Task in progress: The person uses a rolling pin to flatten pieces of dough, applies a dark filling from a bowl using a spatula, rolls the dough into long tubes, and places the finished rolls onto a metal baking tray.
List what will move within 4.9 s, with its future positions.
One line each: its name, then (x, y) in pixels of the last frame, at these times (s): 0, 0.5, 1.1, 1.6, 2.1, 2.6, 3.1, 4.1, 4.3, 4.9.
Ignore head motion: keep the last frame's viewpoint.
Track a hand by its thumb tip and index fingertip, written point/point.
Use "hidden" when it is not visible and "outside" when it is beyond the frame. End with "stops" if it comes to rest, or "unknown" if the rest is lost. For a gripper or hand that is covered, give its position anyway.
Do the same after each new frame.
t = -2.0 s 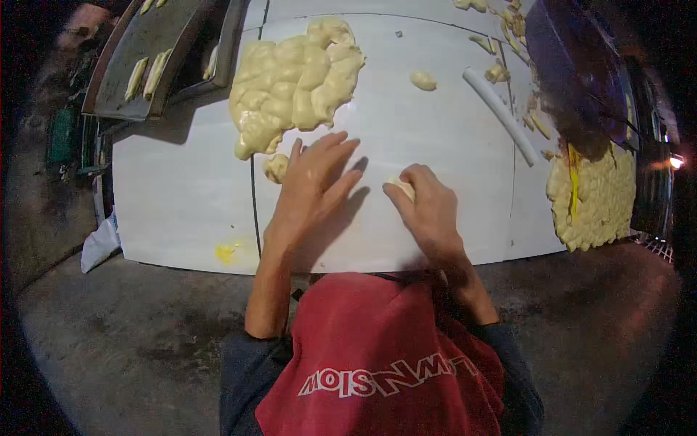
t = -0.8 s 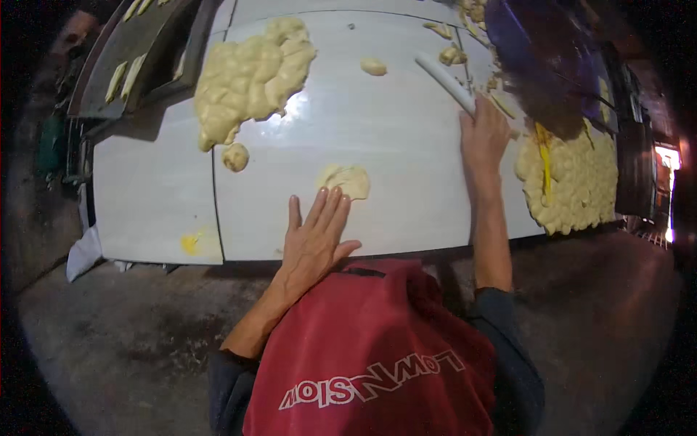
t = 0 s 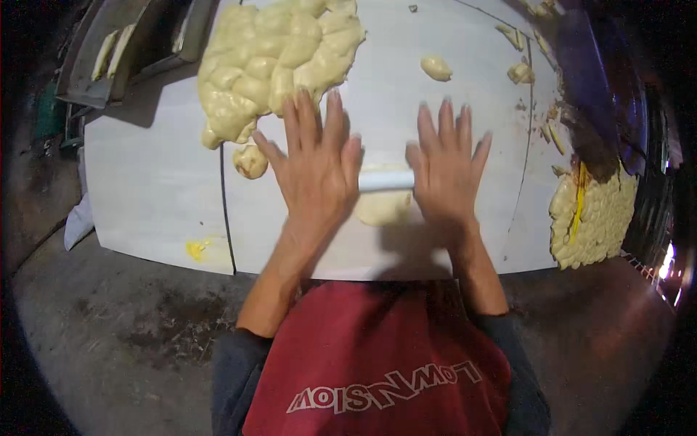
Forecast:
white rolling pin: (383, 180) (389, 161) (382, 223) (373, 118) (471, 137) (468, 126) stops
pale dough piece: outside outside outside outside outside outside outside outside (392, 33) (470, 129)
left hand: (357, 139)/(331, 96) (377, 131)/(355, 65) (367, 236)/(346, 197) (359, 57)/(336, 14) (285, 116)/(273, 98) (295, 20)/(292, 9) (340, 1)/outside (336, 0)/outside outside (419, 74)/(407, 33)
right hand: (408, 150)/(424, 111) (409, 179)/(418, 149) (404, 234)/(403, 207) (397, 99)/(405, 59) (467, 137)/(480, 117) (361, 8)/(377, 5) outside outside (388, 36)/(391, 18) (471, 138)/(472, 92)

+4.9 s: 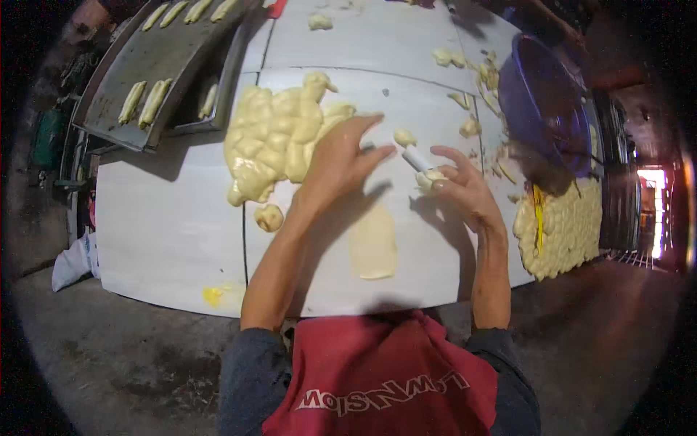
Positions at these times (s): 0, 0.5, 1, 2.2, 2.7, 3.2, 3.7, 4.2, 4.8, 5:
white rolling pin: (433, 178) (433, 178) (433, 178) (427, 192) (433, 244) (429, 254) (424, 186) (479, 181) stops
pale dough piece: (430, 181) (435, 242) (431, 240) (438, 234) stops
left hand: (391, 147)/(381, 115) (427, 230)/(422, 208) (425, 276)/(423, 240) (417, 150)/(401, 117) (429, 232)/(419, 197) (424, 264)/(414, 232) (412, 142)/(402, 112) (434, 228)/(424, 193) (364, 241)/(336, 201) (352, 241)/(319, 203)
right hand: (432, 187)/(430, 153) (438, 232)/(438, 224) (428, 281)/(430, 234) (439, 164)/(446, 131) (442, 240)/(444, 207) (445, 259)/(445, 234) (439, 177)/(442, 141) (433, 227)/(436, 187) (370, 250)/(366, 201) (403, 245)/(404, 209)

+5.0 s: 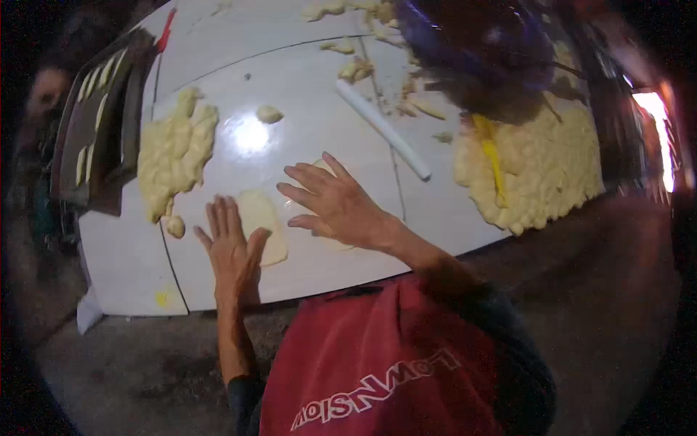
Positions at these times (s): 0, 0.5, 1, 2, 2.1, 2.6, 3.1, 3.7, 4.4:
yellow spatula: (491, 155) (492, 155) (488, 51) (479, 51) (476, 44) (413, 182) (368, 196) (371, 197) (488, 32)
left hand: (264, 227)/(226, 198) (238, 226)/(202, 207) (241, 257)/(205, 256) (247, 257)/(208, 257) (246, 257)/(206, 258) (253, 251)/(210, 252) (256, 247)/(211, 249) unknown
right hand: (293, 224)/(285, 185) (498, 165)/(504, 153) (505, 58)/(504, 50) (488, 51)/(480, 57) (486, 44)/(479, 47) (428, 182)/(421, 172) (383, 194)/(382, 178) (386, 199)/(390, 182) (499, 43)/(500, 39)

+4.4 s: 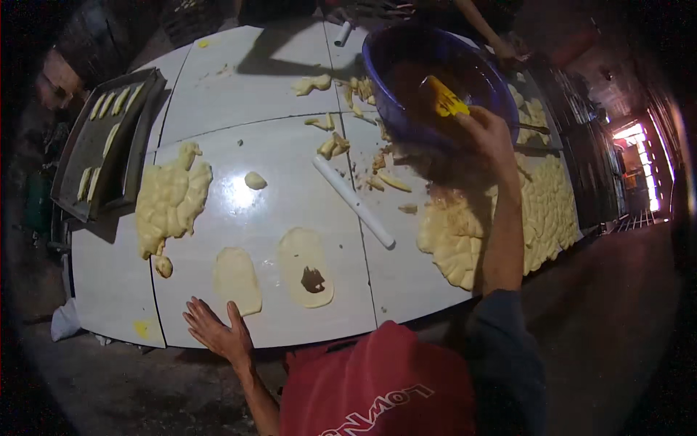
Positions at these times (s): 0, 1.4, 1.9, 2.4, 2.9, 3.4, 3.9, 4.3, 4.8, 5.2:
yellow spatula: (451, 105) (429, 128) (248, 283) (256, 291) (266, 285) (445, 159) (473, 166) (443, 215) stops
banana slice: (328, 121) (328, 121) (328, 121) (328, 121) (328, 121) (328, 121) (328, 121) (328, 121) (335, 122) (318, 234)
left hand: (228, 302)/(193, 296) (231, 296)/(197, 288) (237, 303)/(208, 289) (281, 316)/(256, 285) (278, 321)/(252, 288) (262, 321)/(251, 300) (258, 323)/(252, 306) (257, 329)/(240, 310) (259, 332)/(243, 312) (256, 326)/(240, 305)
right hand: (459, 115)/(463, 110) (442, 127)/(436, 120) (273, 279)/(270, 264) (282, 297)/(282, 281) (286, 288)/(292, 273) (451, 174)/(458, 163) (476, 186)/(479, 186) (406, 167)/(415, 154) (342, 125)/(345, 121) (334, 235)/(335, 230)

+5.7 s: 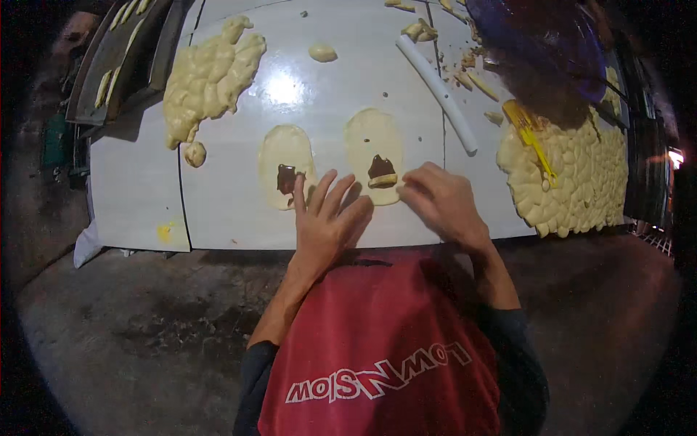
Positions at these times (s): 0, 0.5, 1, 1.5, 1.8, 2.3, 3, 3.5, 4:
pale dough piece: (375, 156) (374, 150) (375, 150) (375, 143) (375, 137) (372, 131) (374, 121) (370, 109) (391, 133)
left hand: (363, 214)/(364, 198) (350, 177)/(345, 168) (367, 185)/(368, 167) (359, 181)/(363, 163) (354, 162)/(354, 149) (352, 147)/(354, 134) (360, 140)/(362, 124) (352, 119)/(356, 103) (363, 138)/(371, 125)
right hand: (405, 190)/(408, 179) (403, 169)/(403, 163) (395, 181)/(391, 163) (400, 171)/(394, 150) (396, 149)/(400, 145) (392, 148)/(393, 138) (390, 135)/(389, 114) (386, 114)/(384, 94) (404, 141)/(404, 124)

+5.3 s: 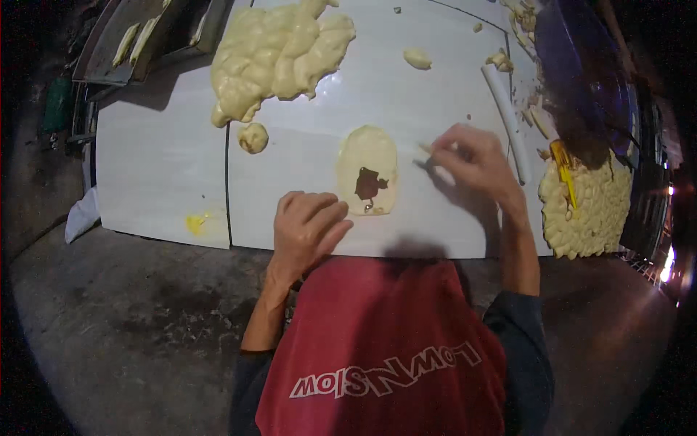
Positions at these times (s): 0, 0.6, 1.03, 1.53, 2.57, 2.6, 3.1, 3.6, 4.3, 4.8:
pale dough piece: (367, 170) (368, 174) (368, 165) (368, 165) (365, 158) (364, 157) (370, 153) (368, 152) (368, 146) (372, 145)
banana slice: (429, 149) (373, 194) hidden hidden hidden hidden hidden hidden hidden hidden
left hand: (346, 221)/(342, 208) (350, 215)/(353, 205) (337, 185)/(337, 176) (355, 193)/(357, 180) (346, 188)/(349, 169) (344, 184)/(347, 166) (352, 178)/(354, 155) (348, 169)/(351, 155) (351, 164)/(362, 142) (354, 166)/(363, 145)
right hand: (438, 155)/(439, 146) (386, 217)/(386, 197) (396, 187)/(394, 177) (384, 192)/(385, 177) (384, 181)/(385, 166) (382, 180)/(384, 166) (385, 179)/(383, 160) (389, 175)/(388, 155) (385, 173)/(382, 147) (386, 170)/(384, 148)

